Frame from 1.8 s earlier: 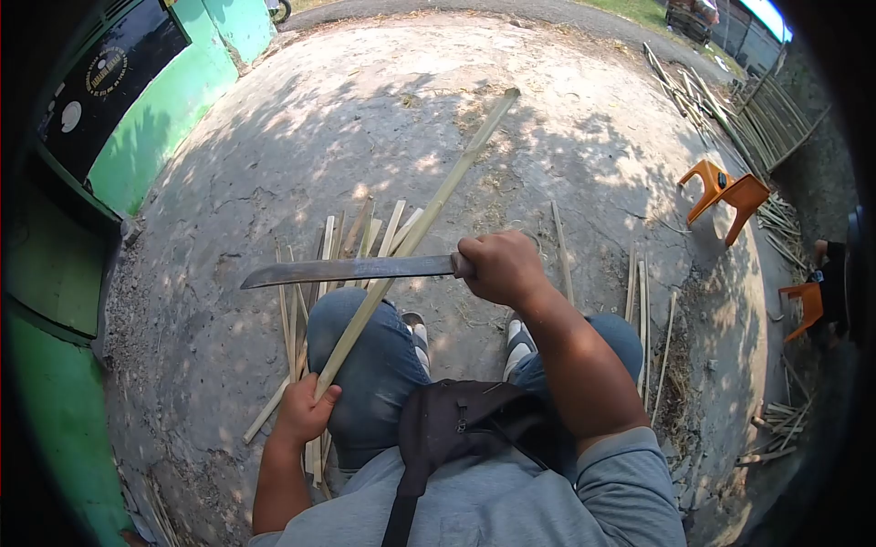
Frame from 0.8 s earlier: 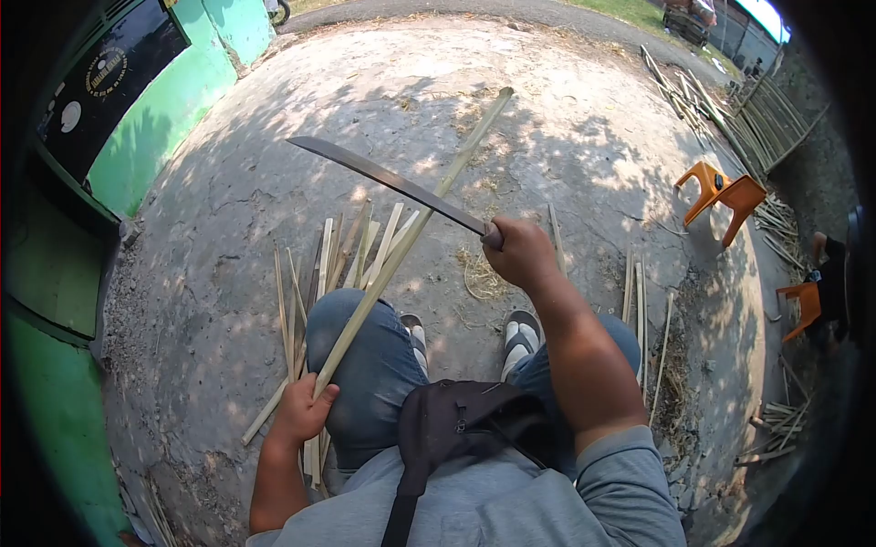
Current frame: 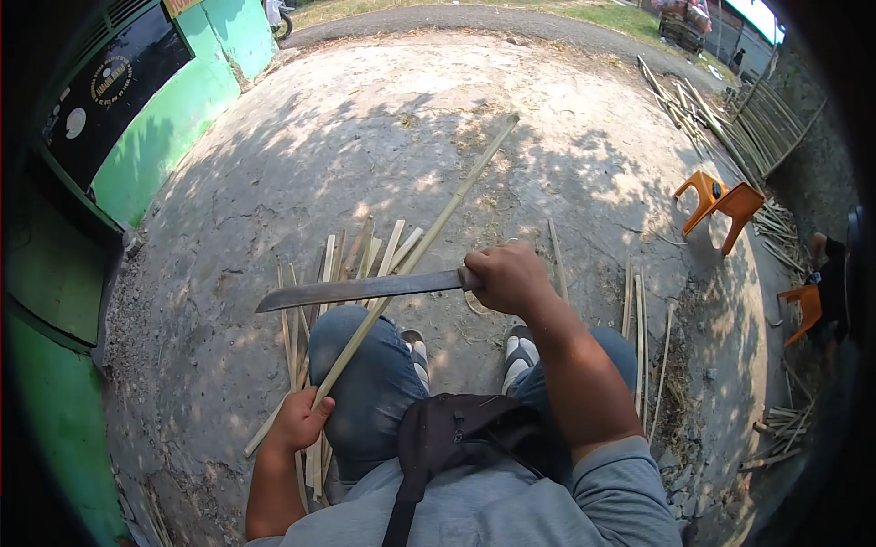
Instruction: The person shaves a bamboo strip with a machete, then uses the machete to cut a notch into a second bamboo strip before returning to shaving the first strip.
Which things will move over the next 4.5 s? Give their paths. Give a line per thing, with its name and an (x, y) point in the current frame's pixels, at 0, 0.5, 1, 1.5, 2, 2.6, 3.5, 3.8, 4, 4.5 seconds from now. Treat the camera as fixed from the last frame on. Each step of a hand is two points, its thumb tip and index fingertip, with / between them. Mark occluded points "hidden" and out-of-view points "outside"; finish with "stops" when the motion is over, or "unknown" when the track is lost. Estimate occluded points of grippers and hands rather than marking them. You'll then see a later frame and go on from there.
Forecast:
machete: (394, 286) (417, 219) (434, 212) (403, 220) (388, 293) (495, 144) (642, 147) (651, 328) (627, 380) (616, 410)
pale bamboo strip: (408, 264) (411, 257) (409, 269) (404, 256) (409, 262) (273, 250) (282, 380) (282, 375) (283, 315) (283, 315)
long brownish bamboo strip: (626, 327) (626, 327) (626, 327) (626, 327) (626, 327) (626, 327) (626, 327) (626, 327) (626, 327) (647, 369)
left hand: (332, 402)/(320, 413) (331, 400)/(320, 410) (339, 404)/(321, 409) (321, 395)/(317, 409) (330, 397)/(319, 409) (274, 398)/(269, 410) (290, 478)/(292, 485) (309, 465)/(312, 475) (310, 447)/(310, 454) (303, 456)/(303, 460)
right hand: (471, 277)/(479, 274) (488, 256)/(496, 258) (495, 246)/(504, 249) (480, 249)/(489, 252) (466, 276)/(477, 276) (532, 222)/(547, 226) (632, 240)/(639, 255) (634, 378)/(640, 382) (617, 426)/(622, 431) (596, 452)/(603, 454)

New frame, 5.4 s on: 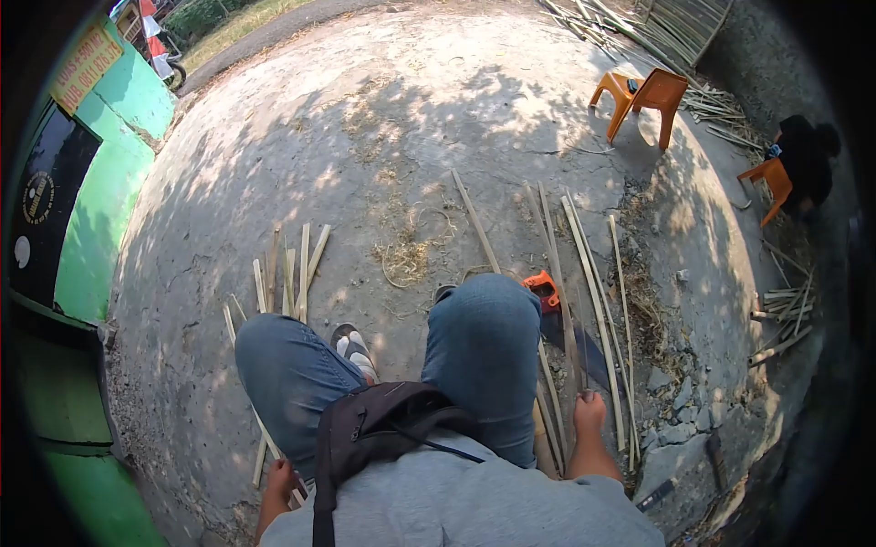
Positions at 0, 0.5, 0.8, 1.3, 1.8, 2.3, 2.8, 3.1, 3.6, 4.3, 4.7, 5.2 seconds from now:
machete: (582, 342) (568, 243) (454, 206) (364, 243) (213, 195) (252, 303) (247, 292) (253, 292) (252, 285) (259, 245) (256, 286) (260, 281)
long brownish bamboo strip: (563, 298) (406, 199) (282, 241) (282, 306) (282, 194) (302, 225) (294, 222) (305, 228) (295, 222) (293, 224) (302, 224) (306, 220)
left hand: (288, 456)/(290, 458) (218, 362)/(210, 357) (210, 321)/(170, 297) (181, 341)/(172, 334) (238, 387)/(232, 401) (250, 394)/(251, 405) (245, 391)/(249, 406) (247, 387)/(249, 403) (245, 387)/(249, 402) (247, 389)/(249, 402) stops
right hand: (580, 398)/(588, 398) (600, 321)/(612, 320) (542, 264)/(561, 248) (488, 252)/(502, 223) (316, 239)/(345, 219) (316, 287)/(329, 281) (313, 279)/(326, 275) (316, 287)/(328, 283) (319, 281)/(330, 279) (328, 250)/(340, 252) (323, 271)/(335, 268) (331, 258)/(341, 255)

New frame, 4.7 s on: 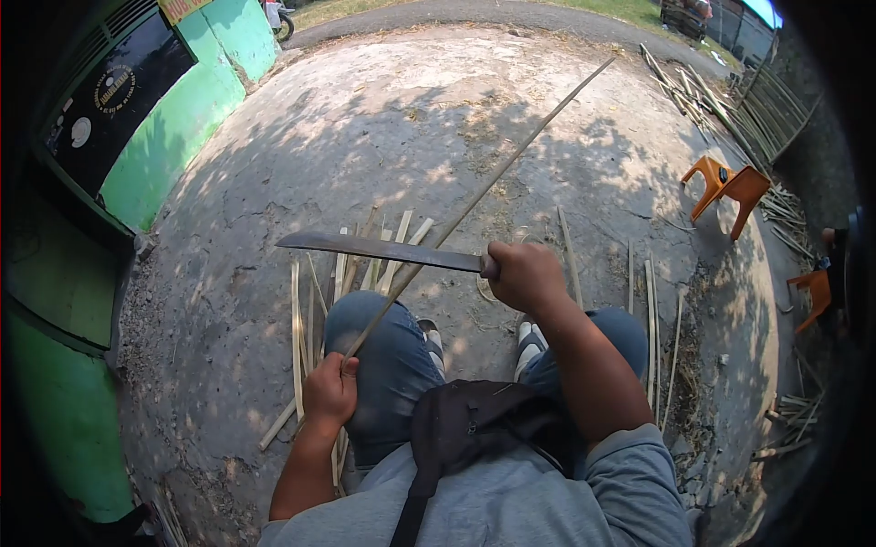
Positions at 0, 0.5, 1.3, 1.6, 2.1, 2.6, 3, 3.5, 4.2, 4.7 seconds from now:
machete: (407, 253) (411, 249) (460, 172) (399, 284) (407, 240) (453, 197) (428, 201) (389, 293) (388, 270) (406, 232)
right hand: (489, 262)/(500, 263) (501, 253)/(510, 253) (523, 225)/(530, 231) (482, 270)/(494, 267) (492, 257)/(501, 256) (519, 239)/(526, 242) (504, 235)/(513, 239) (471, 278)/(481, 277) (469, 266)/(479, 265) (484, 263)/(494, 262)

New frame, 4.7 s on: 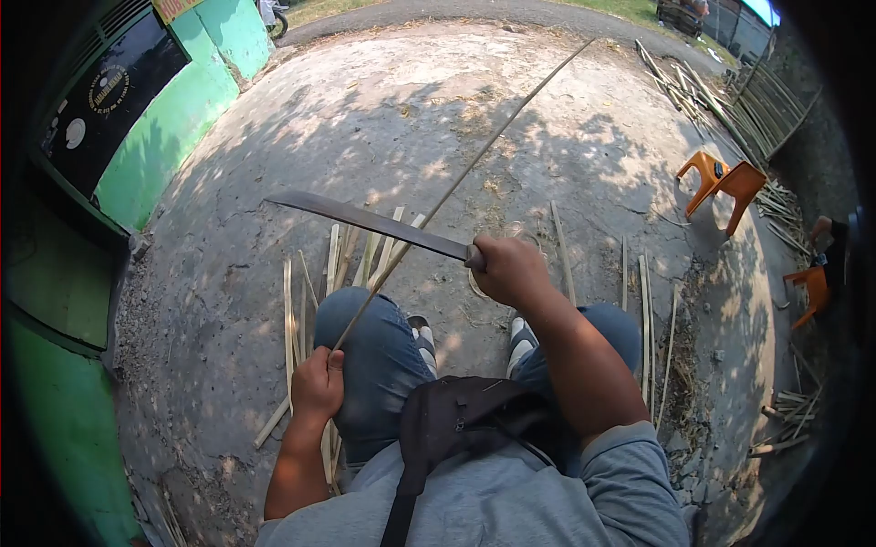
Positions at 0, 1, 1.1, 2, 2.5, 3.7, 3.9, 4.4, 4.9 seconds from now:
machete: (393, 228) (407, 198) (427, 189) (393, 266) (389, 287) (387, 253) (393, 260) (384, 262) (397, 230)
right hand: (471, 259)/(482, 259) (477, 241)/(487, 244) (488, 239)/(497, 242) (477, 255)/(486, 256) (475, 273)/(483, 269) (473, 263)/(481, 262) (479, 255)/(486, 254) (466, 264)/(478, 262) (476, 259)/(486, 259)

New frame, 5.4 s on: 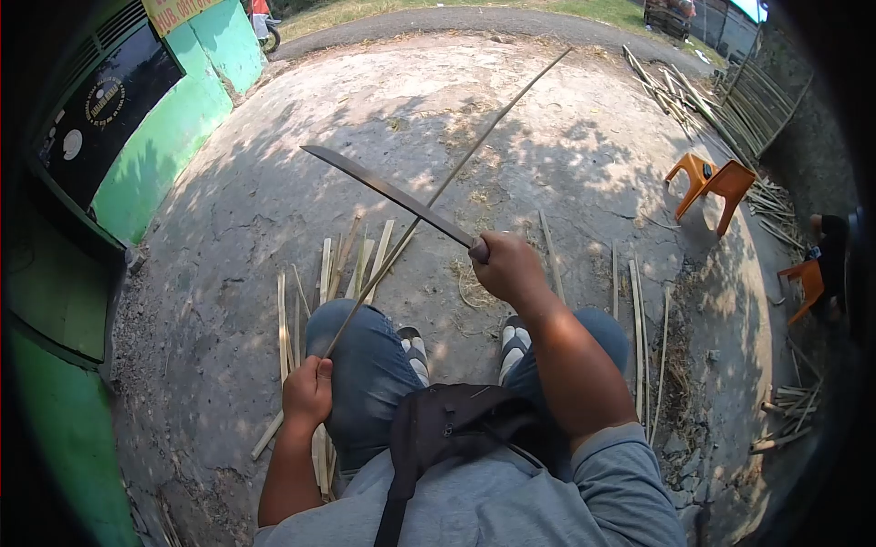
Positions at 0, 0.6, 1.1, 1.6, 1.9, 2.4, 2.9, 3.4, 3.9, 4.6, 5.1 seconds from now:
machete: (408, 204) (393, 241) (375, 233) (402, 228) (414, 227) (427, 235) (439, 243) (464, 218) (440, 229) (409, 247) (382, 248)
long brownish bamboo strip: (433, 201) (438, 197) (443, 195) (473, 172) (485, 164) (502, 163) (511, 167) (522, 174) (506, 183) (447, 213) (412, 223)
left hand: (329, 358)/(321, 375) (330, 357)/(322, 375) (336, 353)/(328, 370) (351, 344)/(339, 365) (360, 340)/(347, 362) (373, 336)/(358, 357) (384, 334)/(368, 354) (390, 337)/(375, 357) (376, 343)/(361, 364) (327, 381)/(321, 400) (309, 383)/(303, 402)
right hand: (471, 251)/(480, 252) (463, 262)/(472, 263) (467, 268)/(481, 268) (488, 262)/(499, 263) (497, 263)/(508, 265) (506, 270)/(517, 270) (514, 273)/(525, 273) (532, 258)/(542, 260) (516, 261)/(526, 265) (481, 264)/(494, 263) (456, 260)/(465, 259)

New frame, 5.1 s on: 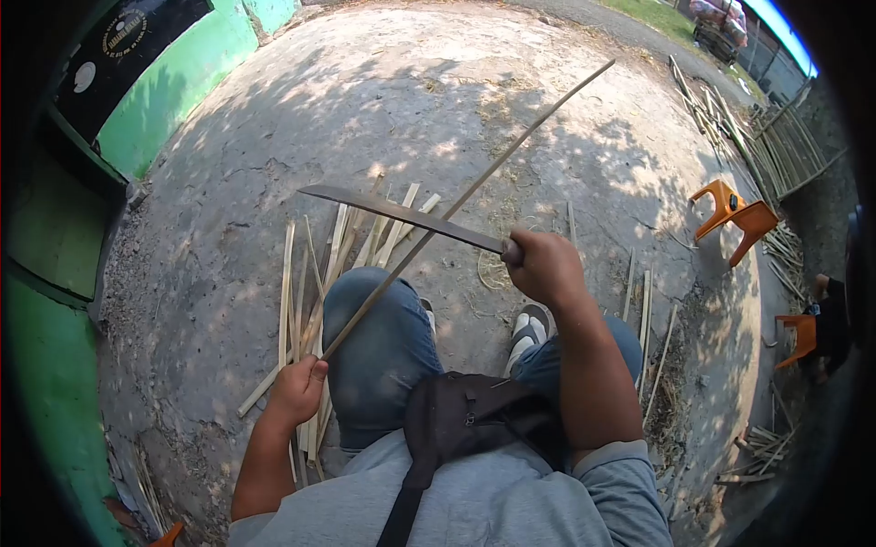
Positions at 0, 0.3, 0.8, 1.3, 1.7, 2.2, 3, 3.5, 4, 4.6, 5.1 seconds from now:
machete: (427, 222) (407, 245) (452, 203) (441, 213) (452, 193) (445, 192) (426, 220) (429, 226) (418, 266) (419, 267) (422, 258)
long brownish bamboo strip: (463, 200) (463, 201) (471, 205) (473, 204) (474, 202) (476, 201) (477, 191) (478, 197) (478, 187) (482, 185) (493, 181)
right hand: (508, 249)/(516, 251) (491, 270)/(499, 268) (524, 249)/(530, 250) (520, 254)/(525, 254) (526, 241)/(532, 243) (520, 241)/(529, 245) (515, 246)/(522, 248) (518, 245)/(525, 246) (507, 261)/(516, 263) (508, 259)/(518, 256) (506, 272)/(515, 271)

